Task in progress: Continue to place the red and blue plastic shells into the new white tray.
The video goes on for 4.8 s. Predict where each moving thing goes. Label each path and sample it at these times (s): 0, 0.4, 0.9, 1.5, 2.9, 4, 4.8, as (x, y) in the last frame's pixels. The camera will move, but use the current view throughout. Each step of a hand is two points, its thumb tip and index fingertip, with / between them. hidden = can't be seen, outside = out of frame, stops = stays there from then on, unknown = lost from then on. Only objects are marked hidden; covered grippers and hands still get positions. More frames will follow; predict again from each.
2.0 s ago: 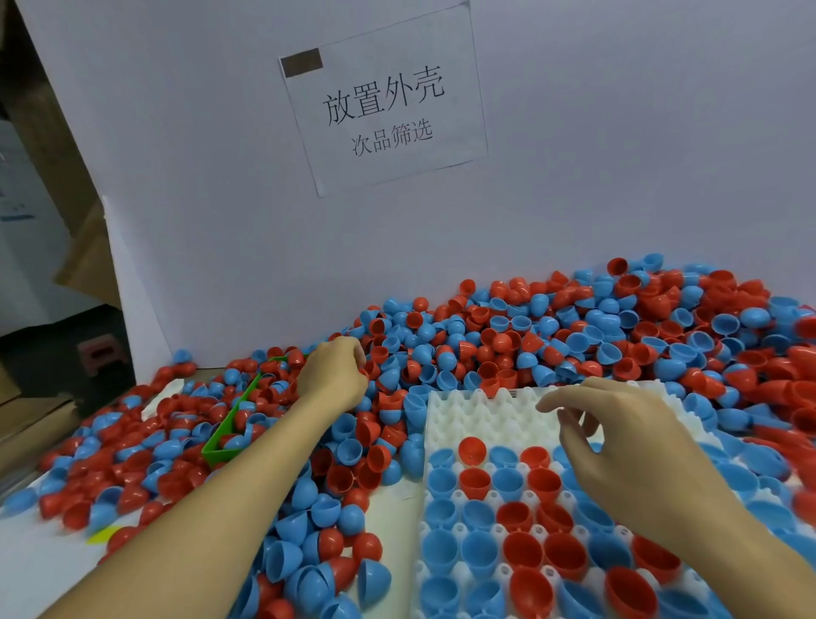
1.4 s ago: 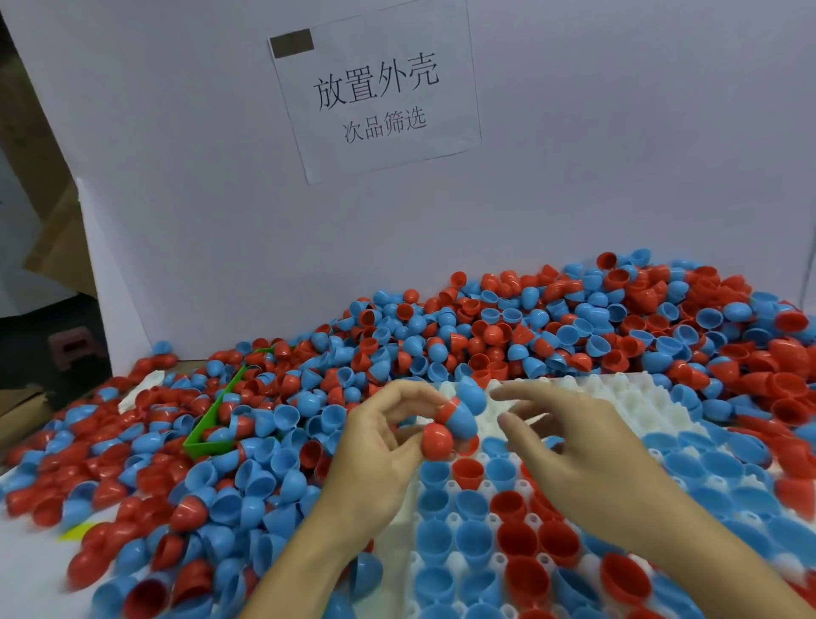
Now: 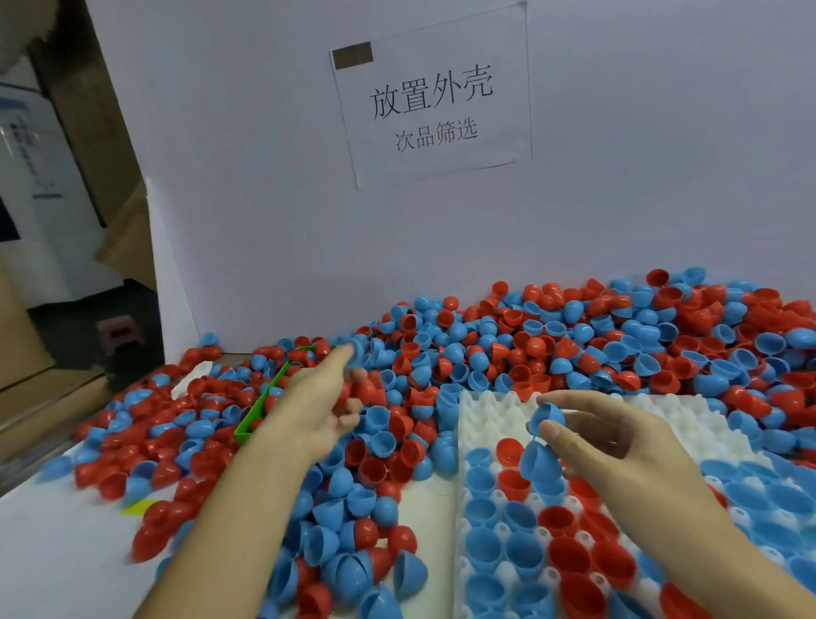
blue plastic shell: (542, 443) (548, 441) (539, 445) (528, 446) (466, 440) (445, 435) (445, 435)
red plastic shell: (349, 406) (420, 406) (472, 453) (475, 455) (413, 407) (447, 417) (504, 430)
left hand: (351, 345)/(367, 372) (427, 380)/(433, 398) (523, 430)/(535, 447) (516, 441)/(526, 448) (426, 404)/(422, 381) (441, 411)/(417, 373) (356, 394)/(367, 381)
right hand: (541, 421)/(538, 399) (545, 417)/(538, 396) (540, 426)/(537, 404) (530, 446)/(521, 442) (479, 424)/(480, 406) (456, 406)/(435, 397) (508, 417)/(520, 424)

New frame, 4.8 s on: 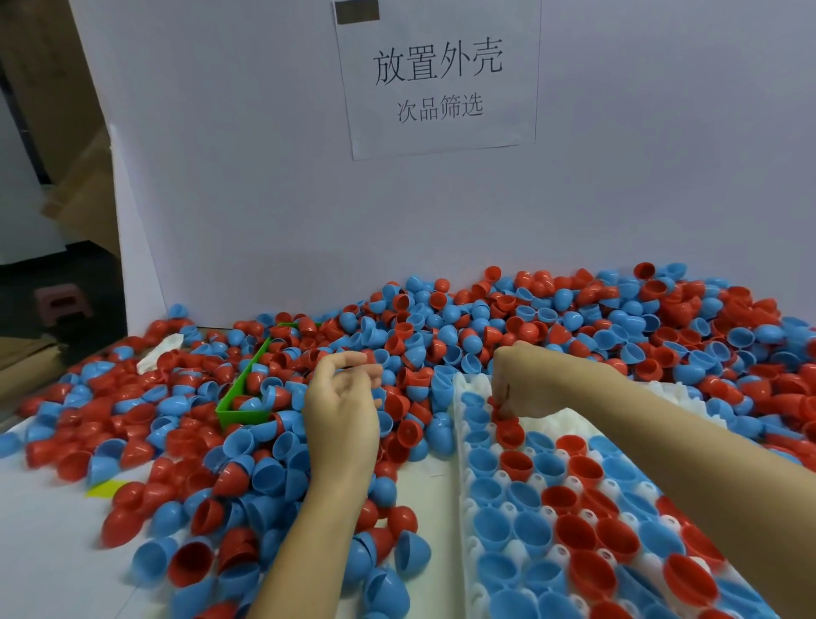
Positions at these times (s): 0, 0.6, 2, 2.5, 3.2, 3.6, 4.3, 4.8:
red plastic shell: hidden hidden (478, 355) (531, 414) stops
blue plastic shell: hidden hidden hidden hidden hidden (433, 394) (416, 417) (425, 393)
left hand: (356, 371)/(370, 358) (383, 406)/(401, 373) (419, 374)/(417, 375) (434, 418)/(444, 416) (440, 468)/(460, 443) (432, 408)/(435, 386) (422, 412)/(423, 398) (431, 402)/(425, 384)
right hand: (504, 399)/(515, 406) (506, 392)/(507, 401) (479, 343)/(474, 342) (530, 406)/(525, 411) (527, 409)/(525, 409) (463, 368)/(459, 374) (460, 459)/(442, 464) (437, 375)/(466, 404)

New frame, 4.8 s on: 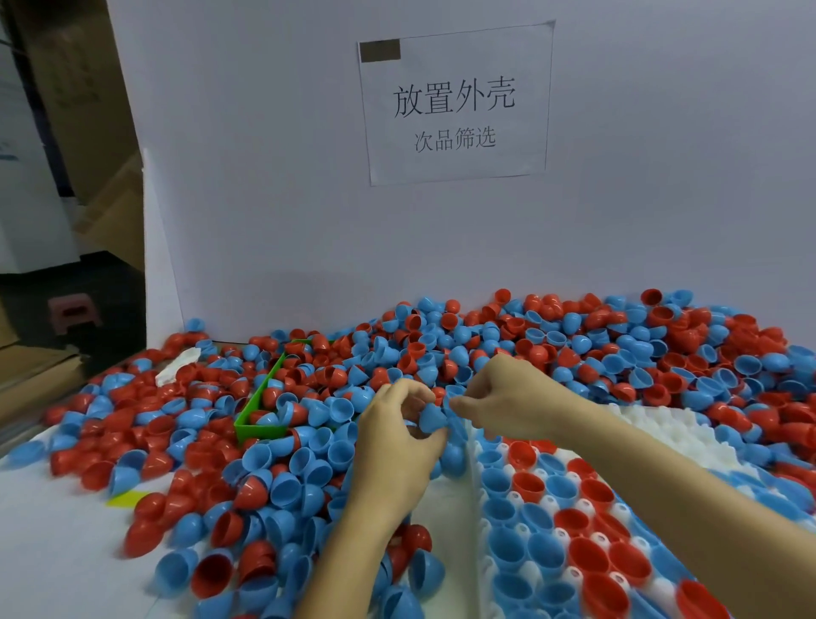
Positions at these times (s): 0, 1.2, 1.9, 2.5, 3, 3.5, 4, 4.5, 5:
blue plastic shell: (439, 412) (562, 435) hidden hidden hidden hidden (567, 435) stops
blue plastic shell: hidden hidden hidden hidden (448, 362) (491, 368) (532, 374) (595, 439) (595, 438)
blue plastic shell: hidden hidden hidden hidden (410, 410) (440, 435) (433, 419) (430, 420) (446, 406)
left hand: (444, 421)/(440, 403) (421, 423)/(427, 416) (415, 421)/(421, 415) (438, 386)/(406, 373) (404, 413)/(421, 386) (447, 387)/(447, 385) (416, 398)/(440, 395) (413, 412)/(425, 396) (448, 409)/(433, 394)
right hand: (450, 395)/(478, 424) (578, 433)/(585, 430) (455, 410)/(458, 389) (445, 382)/(453, 394) (465, 359)/(459, 368) (465, 391)/(456, 401) (530, 369)/(530, 382) (596, 438)/(584, 433) (601, 409)/(576, 408)

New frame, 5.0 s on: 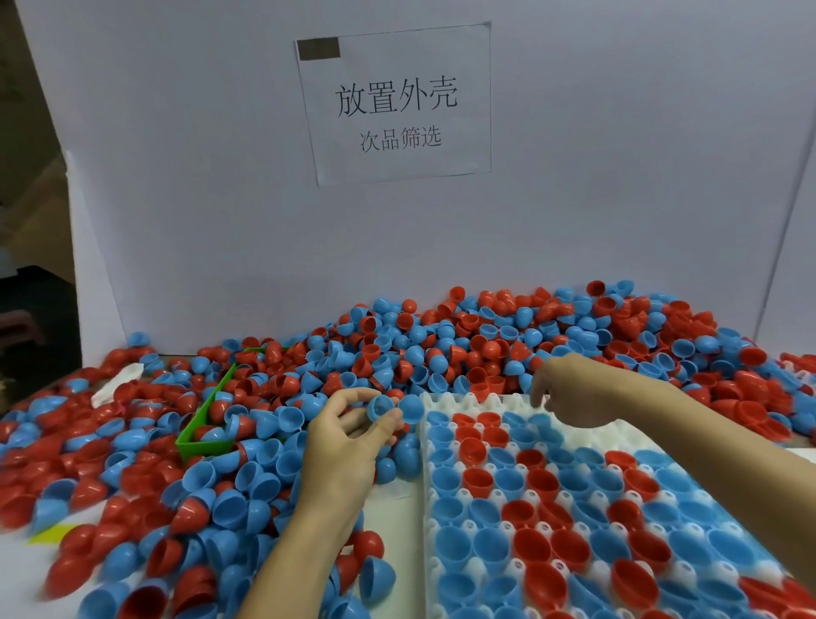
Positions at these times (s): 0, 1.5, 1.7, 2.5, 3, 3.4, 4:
white plastic tray: (570, 519) (570, 519) (570, 519) (570, 519) (570, 519) (570, 519) (548, 487)
blue plastic shell: (395, 408) (574, 430) (573, 428) (585, 463) stops
red plastic shell: hidden hidden hidden hidden (535, 335) (572, 314) (614, 368)
left hand: (398, 411)/(383, 397) (407, 418)/(403, 411) (392, 418)/(398, 412) (417, 431)/(437, 433) (402, 431)/(420, 430) (474, 356)/(493, 350) (446, 380)/(440, 383)
right hand: (549, 400)/(527, 400) (580, 422)/(565, 426) (580, 423)/(567, 429) (521, 364)/(525, 328) (523, 338)/(528, 322) (557, 307)/(554, 295) (601, 363)/(590, 356)

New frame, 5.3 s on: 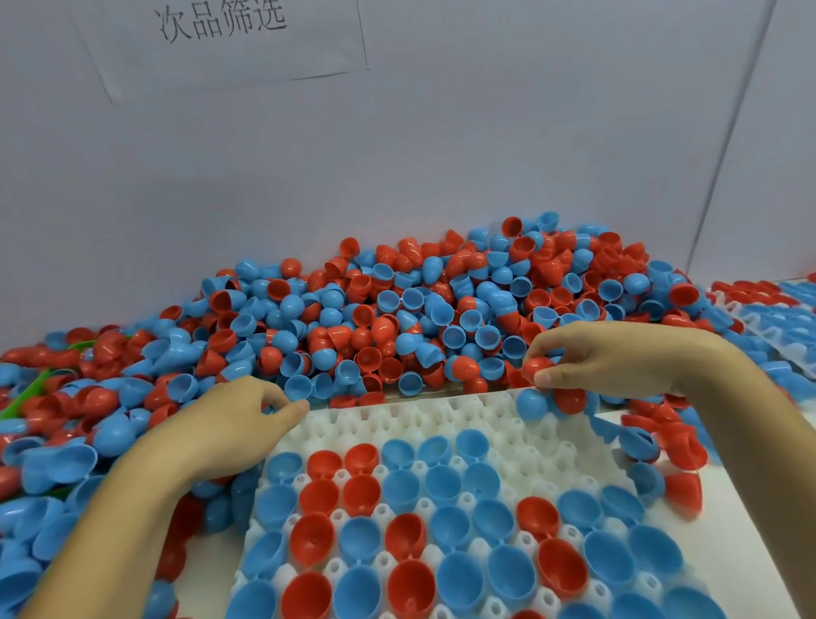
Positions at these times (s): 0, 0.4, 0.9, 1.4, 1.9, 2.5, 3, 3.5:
red plastic shell: (552, 384) (534, 345) (432, 337) (422, 340) (513, 433) (515, 469) stops
blue plastic shell: hidden hidden (540, 416) (540, 416) hidden hidden (545, 416) (511, 376)
left hand: (307, 395)/(302, 418) (323, 365)/(321, 373) (448, 319)/(440, 308) (446, 358)/(435, 320) (419, 342)/(417, 295) (392, 343)/(395, 296) (387, 333)/(395, 298) (419, 351)/(427, 334)
right hand: (523, 375)/(518, 373) (509, 336)/(504, 337) (423, 366)/(422, 316) (424, 323)/(416, 338) (493, 432)/(490, 429) (501, 477)/(492, 453) (525, 390)/(580, 395) (502, 363)/(509, 379)

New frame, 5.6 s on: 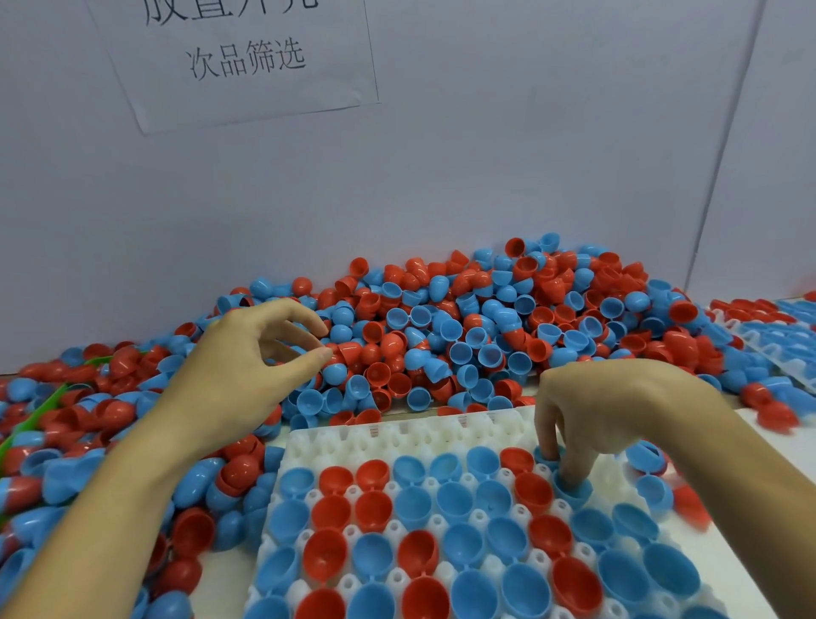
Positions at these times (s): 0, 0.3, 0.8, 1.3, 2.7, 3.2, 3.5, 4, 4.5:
red plastic shell: hidden hidden hidden (496, 328) hidden hidden hidden (597, 466) (597, 466)
red plastic shell: hidden hidden hidden hidden hidden hidden hidden (522, 391) (504, 354)
left hand: (337, 349)/(335, 334) (330, 352)/(328, 337) (335, 345)/(334, 335) (382, 355)/(384, 348) unknown
right hand: (560, 488)/(550, 470) (553, 428)/(535, 426) (547, 363)/(532, 363) (505, 344)/(503, 341) unknown

